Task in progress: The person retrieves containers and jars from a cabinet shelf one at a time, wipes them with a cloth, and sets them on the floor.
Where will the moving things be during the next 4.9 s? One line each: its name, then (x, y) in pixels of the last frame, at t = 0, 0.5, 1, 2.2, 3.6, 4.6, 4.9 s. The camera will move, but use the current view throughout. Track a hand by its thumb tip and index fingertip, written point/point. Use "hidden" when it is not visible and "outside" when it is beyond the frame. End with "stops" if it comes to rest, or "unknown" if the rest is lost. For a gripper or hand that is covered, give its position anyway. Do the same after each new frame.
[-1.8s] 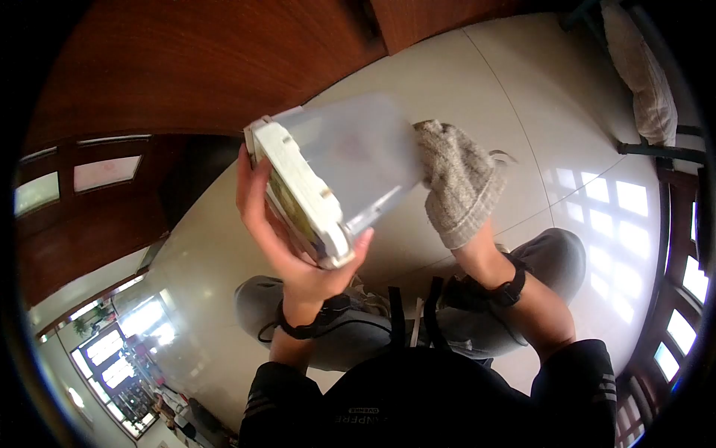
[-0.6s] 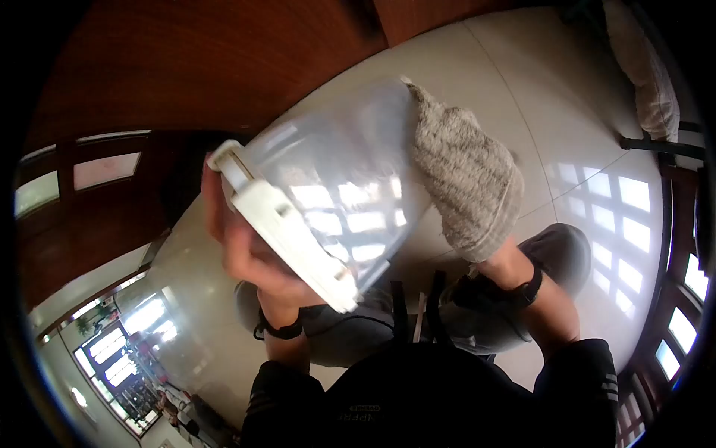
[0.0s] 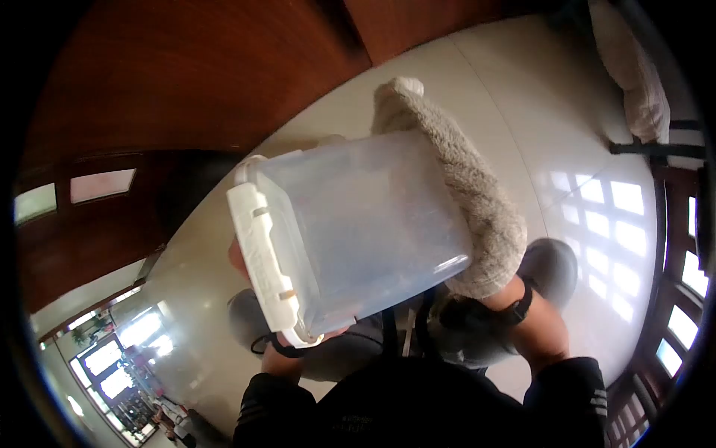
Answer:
clear plastic box with white lid and green label: (349, 233) (294, 199) (331, 236) (323, 194) (345, 186) (337, 203) (354, 162)
beige striped cloth: (470, 190) (435, 209) (421, 187) (428, 222) (459, 211) (442, 197) (453, 199)
left hand: (335, 304)/(318, 257) (334, 252)/(223, 189) (366, 277)/(319, 207) (341, 268)/(333, 227) (283, 238)/(284, 199) (329, 276)/(310, 219) (294, 213)/(286, 180)
right hand: (424, 232)/(434, 175) (394, 240)/(391, 210) (386, 230)/(383, 183) (386, 258)/(377, 212) (412, 221)/(412, 183) (411, 191)/(404, 153) (408, 235)/(404, 188)

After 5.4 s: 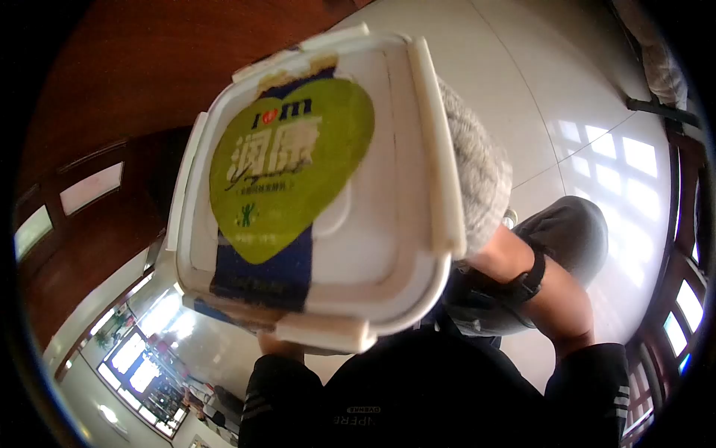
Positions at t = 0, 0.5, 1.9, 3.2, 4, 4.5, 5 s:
clear plastic box with white lid and green label: (315, 190) (300, 123) (289, 99) (240, 119) (327, 149) (311, 200) (347, 150)
beige striped cloth: (479, 174) (447, 138) (441, 105) (471, 163) (461, 147) (396, 174) (437, 156)
left hand: (316, 268)/(280, 198) (276, 256)/(246, 168) (341, 143)/(207, 116) (246, 162)/(232, 129) (319, 330)/(147, 164) (333, 293)/(258, 139) (348, 203)/(307, 94)
right hand: (392, 174)/(383, 118) (408, 182)/(385, 132) (388, 181)/(368, 118) (474, 173)/(455, 113) (424, 119)/(385, 114) (380, 145)/(358, 149) (434, 144)/(408, 141)

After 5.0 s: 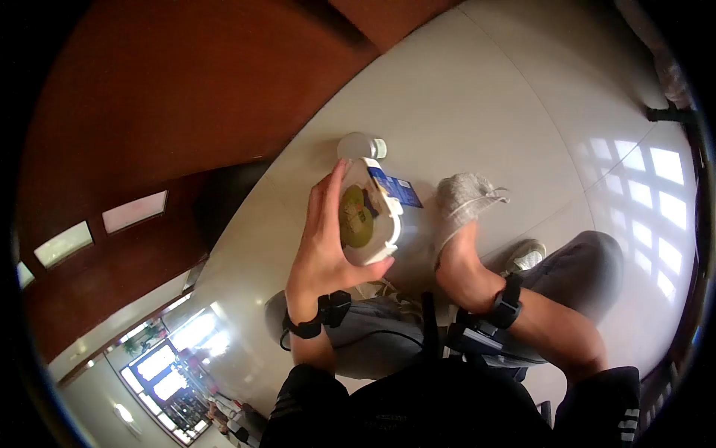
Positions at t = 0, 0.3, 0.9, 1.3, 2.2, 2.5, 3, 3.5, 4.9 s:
clear plastic box with white lid and green label: (380, 211) (393, 162) (432, 102) hidden hidden hidden hidden hidden (403, 104)
beige striped cloth: (464, 204) (474, 201) (523, 168) (545, 153) (502, 144) (491, 154) (532, 141) (517, 161) (417, 193)
left hand: (382, 255)/(344, 161) (401, 186)/(343, 127) (439, 113)/(396, 89) (435, 110)/(401, 93) unknown
right hand: (462, 193)/(439, 190) (458, 208)/(447, 188) (504, 191)/(478, 172) (539, 174)/(513, 153) (544, 102)/(454, 64) (529, 118)/(421, 80) (505, 130)/(473, 52) (495, 142)/(467, 99) (392, 191)/(382, 168)

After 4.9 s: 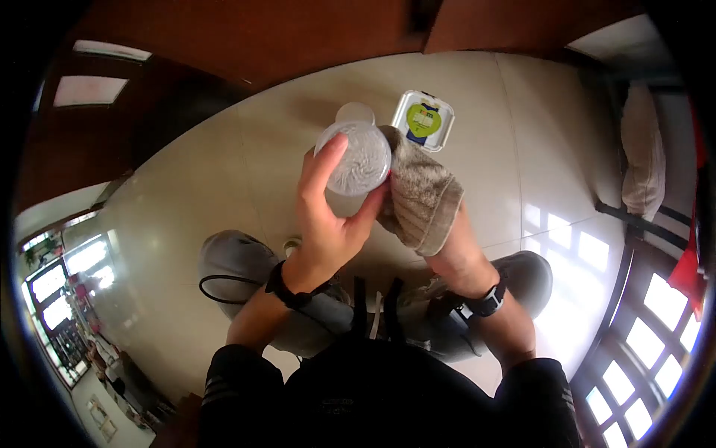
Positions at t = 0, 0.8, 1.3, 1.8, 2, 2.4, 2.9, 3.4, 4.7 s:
beige striped cloth: (423, 196) (403, 179) (397, 178) (393, 179) (397, 179) (403, 191) (389, 189) (434, 173) (419, 202)
small clear cotton swab tub: (354, 159) (364, 200) (371, 197) (365, 204) (373, 209) (368, 212) (370, 198) (358, 184) (358, 161)
left hand: (382, 185)/(338, 140) (370, 213)/(363, 153) (379, 210)/(363, 156) (386, 212)/(365, 156) (387, 213)/(371, 161) (409, 243)/(340, 128) (377, 211)/(344, 140) (383, 206)/(331, 135) (325, 171)/(315, 130)
right hand: (407, 185)/(395, 161) (381, 211)/(399, 152) (383, 210)/(386, 164) (381, 209)/(380, 171) (382, 198)/(385, 164) (393, 263)/(393, 159) (370, 231)/(371, 164) (411, 197)/(437, 152) (397, 221)/(417, 166)

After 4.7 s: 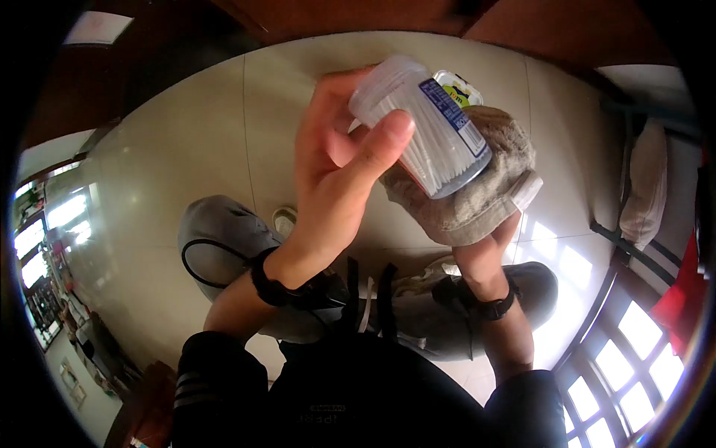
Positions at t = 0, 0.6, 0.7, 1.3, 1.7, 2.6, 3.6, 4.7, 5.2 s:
beige striped cloth: (481, 190) (488, 202) (492, 203) (510, 181) (509, 178) (468, 179) (508, 226) (501, 258) (499, 253)
small clear cotton swab tub: (423, 128) (433, 124) (430, 119) (427, 111) (423, 108) (420, 147) hidden (500, 166) (498, 166)
left hand: (402, 129)/(384, 76) (422, 149)/(408, 70) (421, 153)/(408, 64) (415, 150)/(398, 56) (403, 149)/(395, 52) (401, 138)/(435, 129) (438, 182)/(439, 142) (481, 167)/(498, 149) (464, 186)/(486, 152)
right hand: (447, 208)/(488, 150) (448, 209)/(491, 151) (437, 213)/(490, 152) (530, 193)/(488, 146) (527, 219)/(493, 159) (417, 208)/(501, 122) (492, 274)/(484, 265) (484, 313)/(478, 302) (471, 307)/(468, 289)

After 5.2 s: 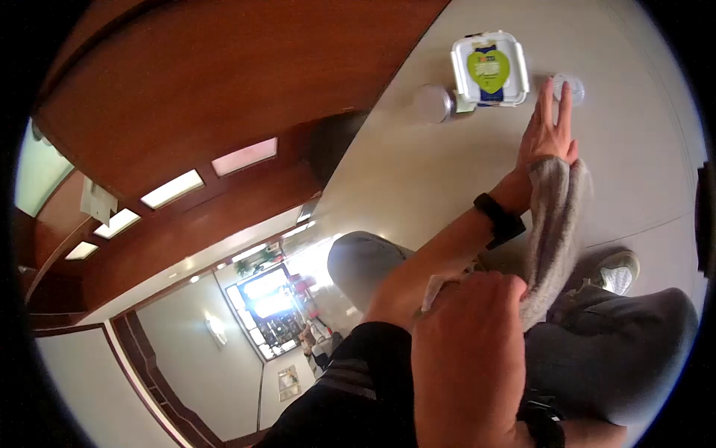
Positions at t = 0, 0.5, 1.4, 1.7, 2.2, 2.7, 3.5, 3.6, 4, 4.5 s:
beige striped cloth: (550, 237) (530, 232) (337, 143) (296, 164) (275, 196) (366, 264) (366, 245) (386, 211) (351, 200) (370, 161)
left hand: (567, 139)/(555, 81) (538, 212)/(547, 184) (382, 246)/(347, 208) (320, 217)/(292, 197) (272, 215)/(278, 204) (218, 417)/(182, 395) unknown
right hand: (451, 318)/(464, 294) (453, 285)/(471, 264) (370, 182)/(347, 129) (305, 189)/(309, 163) (277, 229)/(263, 191) (314, 246)/(313, 213) (346, 206)/(330, 203) (363, 176)/(355, 182) (341, 138)/(310, 150) (366, 109)/(336, 122)

